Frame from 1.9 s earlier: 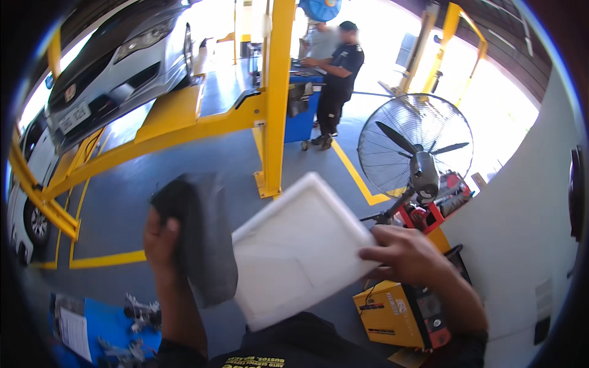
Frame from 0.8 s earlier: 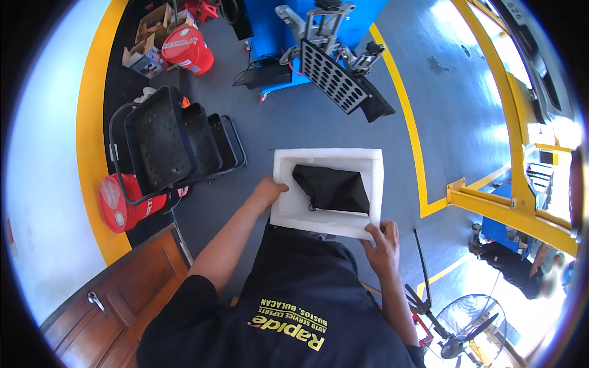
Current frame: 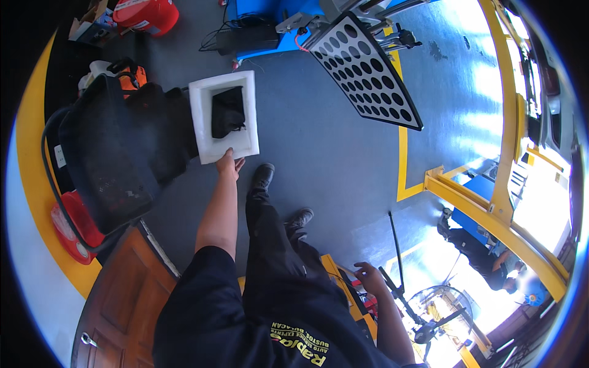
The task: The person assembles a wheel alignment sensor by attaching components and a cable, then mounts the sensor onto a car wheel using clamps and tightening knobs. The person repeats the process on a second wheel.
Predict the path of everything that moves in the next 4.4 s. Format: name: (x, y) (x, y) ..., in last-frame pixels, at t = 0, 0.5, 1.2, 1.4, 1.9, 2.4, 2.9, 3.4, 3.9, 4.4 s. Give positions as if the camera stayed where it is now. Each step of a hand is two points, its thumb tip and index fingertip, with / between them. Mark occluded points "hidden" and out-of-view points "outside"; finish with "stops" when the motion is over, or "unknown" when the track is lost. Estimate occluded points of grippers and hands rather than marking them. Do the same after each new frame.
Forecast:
left hand: (231, 148)/(228, 149) (232, 144)/(224, 147) outside outside (419, 4)/outside (447, 41)/(427, 21) (394, 10)/outside (405, 21)/(404, 10) (426, 14)/(423, 4) (433, 5)/outside
right hand: (355, 273)/(357, 265) (356, 261)/(356, 251) (413, 183)/(413, 173) (415, 85)/(411, 74) (352, 14)/(356, 8) (359, 13)/(356, 8) (358, 17)/(354, 9) (371, 12)/(370, 5) (369, 15)/(368, 6) (366, 19)/(363, 9)

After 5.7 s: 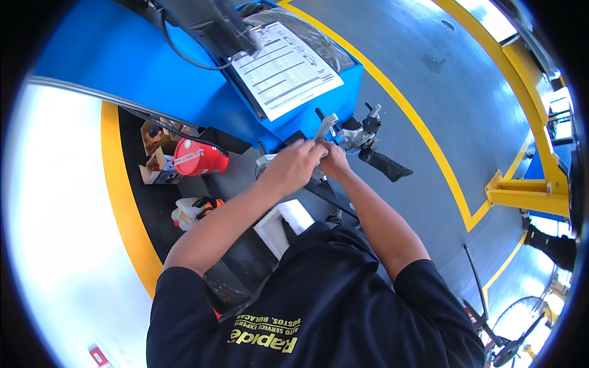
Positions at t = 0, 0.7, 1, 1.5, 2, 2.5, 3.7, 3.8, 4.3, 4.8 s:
wheel alignment clamp with dotted target: (308, 166) (308, 166) (308, 166) (308, 166) (309, 156) (306, 157) (378, 238) (388, 262) (400, 323) (385, 324)
black rubber pin cap: (319, 113) (319, 113) (319, 113) (319, 113) (320, 111) (320, 112) (408, 215) (410, 240) (424, 311) (411, 308)
black rubber pin cap: hidden (263, 146) (263, 146) (263, 146) (263, 147) (262, 148) (305, 243) (310, 261) (328, 314) (321, 321)
black rubber pin cap: hidden hidden hidden hidden hidden hidden (356, 181) (368, 191) hidden hidden
black rubber pin cap: hidden hidden hidden hidden hidden hidden (405, 160) (417, 169) (438, 213) (427, 214)
left hand: (319, 168)/(316, 157) (310, 166)/(298, 160) (307, 155)/(295, 151) (307, 166)/(294, 171) (261, 156)/(258, 158) (271, 156)/(274, 157) (289, 274)/(296, 238) (295, 240)/(297, 208) (411, 285)/(420, 270) (403, 283)/(413, 272)
right hand: (315, 153)/(312, 146) (318, 157)/(314, 149) (319, 157)/(315, 151) (320, 158)/(328, 145) (330, 138)/(334, 125) (314, 127)/(320, 129) (379, 232)/(394, 213) (378, 247)/(394, 229) (387, 284)/(404, 268) (387, 288)/(405, 271)

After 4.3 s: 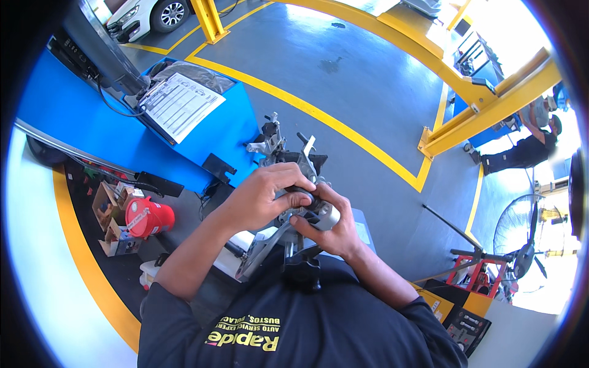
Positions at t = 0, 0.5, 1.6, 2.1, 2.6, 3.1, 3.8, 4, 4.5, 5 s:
wheel alignment clamp with dotted target: (296, 225) (291, 234) (285, 193) (290, 190) (299, 192) (300, 185) (294, 176) stops
clipboard with printed form: (182, 107) (182, 107) (182, 107) (182, 107) (182, 107) (182, 107) (178, 104) (174, 106) (181, 103) (161, 94)
black rubber pin cap: (300, 193) (298, 197) (245, 209) (233, 202) (233, 206) (192, 165) (174, 147) (160, 148) (161, 139) (158, 123)
black rubber pin cap: (234, 248) (229, 263) (208, 205) (216, 202) (211, 216) (171, 170) (161, 150) (150, 152) (149, 142) (153, 127)
black rubber pin cap: hidden hidden (251, 155) (256, 152) (263, 151) (262, 150) (260, 140) stops
black rubber pin cap: (302, 138) (292, 142) (284, 125) (291, 122) (297, 123) (299, 121) (296, 113) stops
left hand: (310, 204)/(312, 188) (304, 208)/(307, 194) (240, 219)/(259, 216) (237, 208)/(240, 205) (239, 212)/(243, 204) (189, 152)/(194, 156) (170, 133)/(176, 136) (154, 133)/(160, 136) (160, 127)/(162, 128) (152, 114)/(155, 114)
right hand: (294, 219)/(304, 200) (299, 225)/(307, 202) (311, 187)/(325, 179) (317, 188)/(331, 179) (330, 187)/(341, 179) (333, 186)/(346, 180) (326, 176)/(339, 171) stops

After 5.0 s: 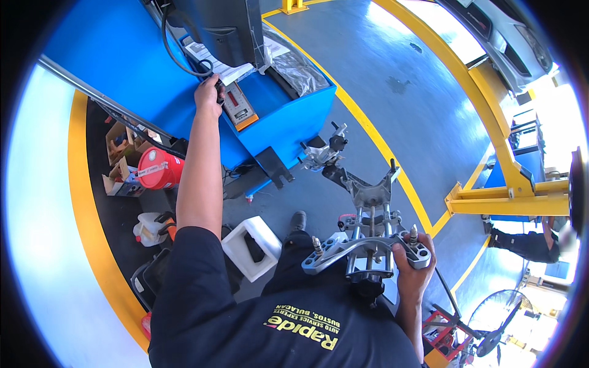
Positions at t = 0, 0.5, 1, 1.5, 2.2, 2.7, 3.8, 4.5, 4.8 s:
wheel alignment clamp with dotted target: (371, 232) (373, 235) (376, 239) (371, 248) (372, 248) (381, 248) (385, 265) (364, 252) (368, 240)
clipboard with printed form: (235, 57) (249, 55) stops
black rubber pin cap: (219, 87) (263, 83) (264, 90) hidden hidden hidden hidden hidden hidden
black rubber pin cap: (219, 98) (244, 100) (288, 108) (288, 108) (288, 108) hidden hidden hidden hidden
black rubber pin cap: (393, 164) (401, 170) (400, 174) (395, 163) (379, 151) (373, 150) hidden hidden hidden
left hand: (215, 74)/(218, 76) (270, 83)/(262, 84) (330, 162)/(330, 161) (342, 163)/(343, 166) (382, 159)/(382, 158) (386, 166)/(388, 161) (377, 170)/(377, 156) (362, 139)/(353, 134) (298, 84)/(290, 82)
right hand: (396, 245)/(406, 241) (396, 247)/(406, 242) (399, 244)/(410, 240) (396, 269)/(412, 263) (382, 275)/(402, 260) (374, 274)/(392, 255) (365, 277)/(383, 258) (368, 281)/(383, 262) (374, 265)/(390, 247)

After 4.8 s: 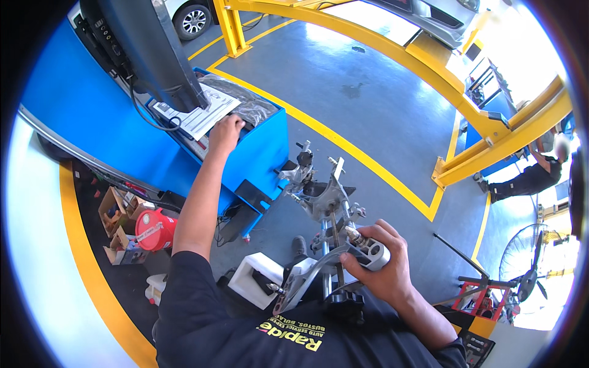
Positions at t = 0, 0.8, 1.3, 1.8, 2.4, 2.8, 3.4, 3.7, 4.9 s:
wheel alignment clamp with dotted target: (331, 237) (389, 219) (478, 204) (511, 198) (532, 195) (544, 205) (555, 230) (554, 234) (558, 193)
left hand: (245, 122)/(239, 122) (365, 253)/(364, 215) (463, 203)/(456, 193) (506, 192)/(505, 187) (532, 191)/(533, 188) (542, 203)/(542, 203) (557, 228)/(555, 228) (560, 228)/(559, 228) (559, 190)/(558, 187)
right hand: (345, 258)/(356, 238) (420, 202)/(423, 197) (499, 197)/(500, 198) (531, 199)/(527, 208) (545, 205)/(542, 207) (556, 213)/(554, 216) (563, 239)/(561, 237) (554, 240)/(555, 239) (560, 193)/(560, 192)

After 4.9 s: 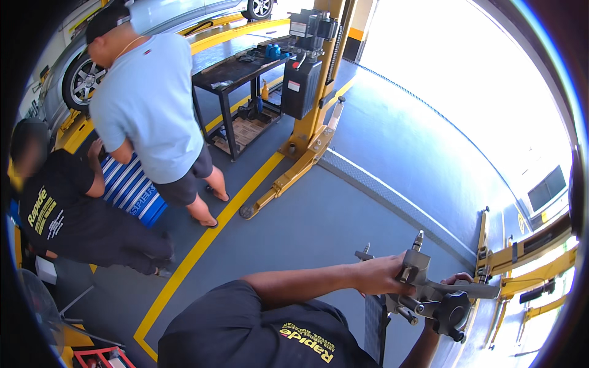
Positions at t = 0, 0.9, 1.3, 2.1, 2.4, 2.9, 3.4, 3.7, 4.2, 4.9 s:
wheel alignment clamp with dotted target: (414, 299) (448, 105) (436, 79) (389, 41) (369, 30) (331, 14) (300, 10) (287, 9) (279, 8) (273, 6)
left hand: (413, 292)/(418, 263) (441, 107)/(438, 103) (420, 49)/(419, 46) (394, 30)/(391, 28) (373, 20)/(370, 18) (315, 26)/(314, 29) (283, 23)/(283, 25) (270, 24)/(270, 25) (263, 22)/(264, 23) (259, 22)/(260, 22)
right hand: (449, 285)/(459, 277) (461, 95)/(458, 101) (449, 71)/(446, 73) (393, 32)/(392, 34) (375, 23)/(371, 24) (337, 7)/(333, 6) outside/(301, 0) outside outside outside

